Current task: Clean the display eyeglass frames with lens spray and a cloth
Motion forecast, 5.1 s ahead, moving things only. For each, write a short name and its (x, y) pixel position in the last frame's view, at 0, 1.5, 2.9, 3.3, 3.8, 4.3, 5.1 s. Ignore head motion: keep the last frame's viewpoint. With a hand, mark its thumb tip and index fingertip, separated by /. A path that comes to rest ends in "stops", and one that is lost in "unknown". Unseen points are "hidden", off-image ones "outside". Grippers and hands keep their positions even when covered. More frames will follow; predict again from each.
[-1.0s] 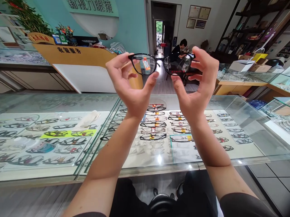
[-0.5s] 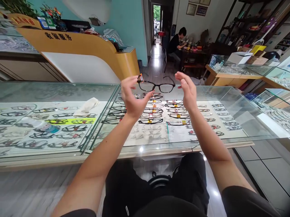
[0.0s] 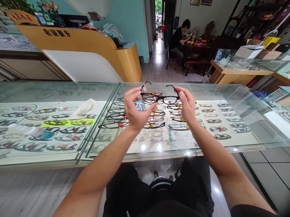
black eyeglasses with orange tag: (160, 98) (159, 102) (196, 86) (195, 85) (195, 84) (196, 83) (192, 83)
clear-framed eyeglasses with yellow tag: (180, 127) (180, 127) (180, 127) (180, 127) (180, 127) (187, 126) (205, 118)
black eyeglasses with yellow tag: (179, 119) (179, 119) (179, 119) (179, 119) (179, 119) (187, 118) (187, 111)
left hand: (160, 106)/(142, 93) (164, 113)/(153, 96) (177, 106)/(176, 107) (182, 113)/(179, 107) (181, 108)/(178, 102) (186, 128)/(183, 124) (191, 99)/(187, 100)
right hand: (180, 92)/(174, 88) (166, 106)/(164, 106) (198, 83)/(195, 87) (198, 82)/(195, 86) (198, 81)/(195, 85) (198, 81)/(195, 85) (194, 83)/(193, 85)

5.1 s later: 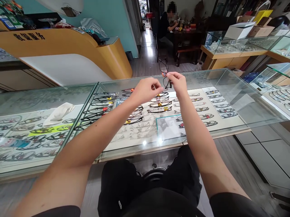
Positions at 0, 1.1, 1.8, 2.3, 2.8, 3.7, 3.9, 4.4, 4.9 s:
black eyeglasses with orange tag: (165, 74) (163, 116) (161, 119) stops
clear-framed eyeglasses with yellow tag: (160, 110) (160, 110) (160, 110) (163, 106) (109, 88) (52, 97) (55, 98) (62, 100) (75, 99)
left hand: (163, 90)/(161, 92) (159, 117)/(159, 118) (160, 110)/(159, 108) (162, 106)/(161, 107) (124, 92)/(122, 93) (121, 100)/(123, 102) (122, 101)/(125, 103) (130, 107)/(128, 106) (130, 106)/(129, 106)
right hand: (165, 73)/(167, 75) (183, 63)/(172, 72) (177, 63)/(172, 77) (185, 63)/(180, 78) unknown

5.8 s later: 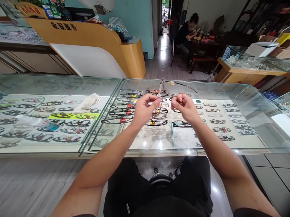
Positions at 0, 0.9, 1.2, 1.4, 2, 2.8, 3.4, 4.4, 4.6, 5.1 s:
clear-framed eyeglasses with yellow tag: (160, 98) (159, 99) (148, 89) (147, 90) (164, 98) (177, 94) (187, 87) (165, 99) (164, 99) (172, 94)
small lens spray bottle: (40, 124) (40, 124) (40, 124) (40, 124) (40, 124) (40, 124) (68, 103) (153, 101) (153, 102) (158, 109)
left hand: (162, 100)/(159, 101) (163, 100)/(158, 101) (153, 93)/(146, 96) (153, 93)/(147, 96) (167, 106)/(160, 106) (48, 118)/(6, 118) (71, 99)/(71, 101) (155, 91)/(154, 107) (155, 92)/(155, 108) (164, 101)/(157, 113)
right hand: (172, 100)/(181, 102) (172, 100)/(177, 88) (175, 97)/(181, 90) (178, 98)/(183, 90) (161, 113)/(160, 103) (172, 102)/(172, 102) (183, 94)/(181, 90) (169, 106)/(163, 107) (168, 107)/(162, 107) (175, 99)/(168, 100)

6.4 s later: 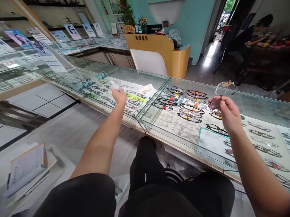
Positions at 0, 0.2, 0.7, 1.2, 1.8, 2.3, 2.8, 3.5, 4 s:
left hand: (120, 89)/(117, 87) (120, 92)/(116, 90) (131, 87)/(125, 81) (153, 88)/(149, 87) (151, 87)/(149, 86) (152, 89)/(150, 86) (149, 87)/(151, 86) (151, 88)/(151, 86) (152, 86)/(149, 86)

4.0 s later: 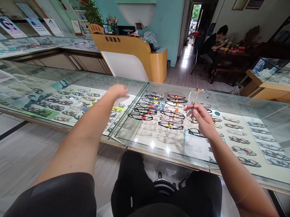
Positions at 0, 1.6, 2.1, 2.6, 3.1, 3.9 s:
white cleaning cloth: (125, 98) (125, 98) (125, 98) (125, 98) (130, 99) (115, 81)

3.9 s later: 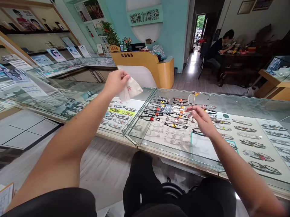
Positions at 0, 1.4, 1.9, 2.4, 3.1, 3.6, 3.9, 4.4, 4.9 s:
clear-framed eyeglasses with yellow tag: (191, 105) (195, 105) (194, 104) (195, 104) (194, 105) (194, 105) (194, 105) (197, 107) (198, 104)
white cleaning cloth: (130, 88) (213, 107) (221, 107) (224, 104) (222, 107) (223, 111) (222, 111) (227, 111) (220, 102)
left hand: (127, 77)/(128, 79) (191, 89)/(182, 94) (194, 93)/(188, 98) (195, 99)/(191, 103) (190, 102)/(191, 101) (196, 101)/(190, 96) (198, 103)/(189, 101) (202, 100)/(194, 109) (200, 103)/(197, 101)
right hand: (192, 111)/(187, 110) (195, 113)/(189, 112) (195, 111)/(189, 111) (194, 111)/(189, 114) (194, 112)/(188, 114) (196, 112)/(189, 114) (197, 114)/(190, 116) (199, 112)/(191, 114) (200, 108)/(192, 111)

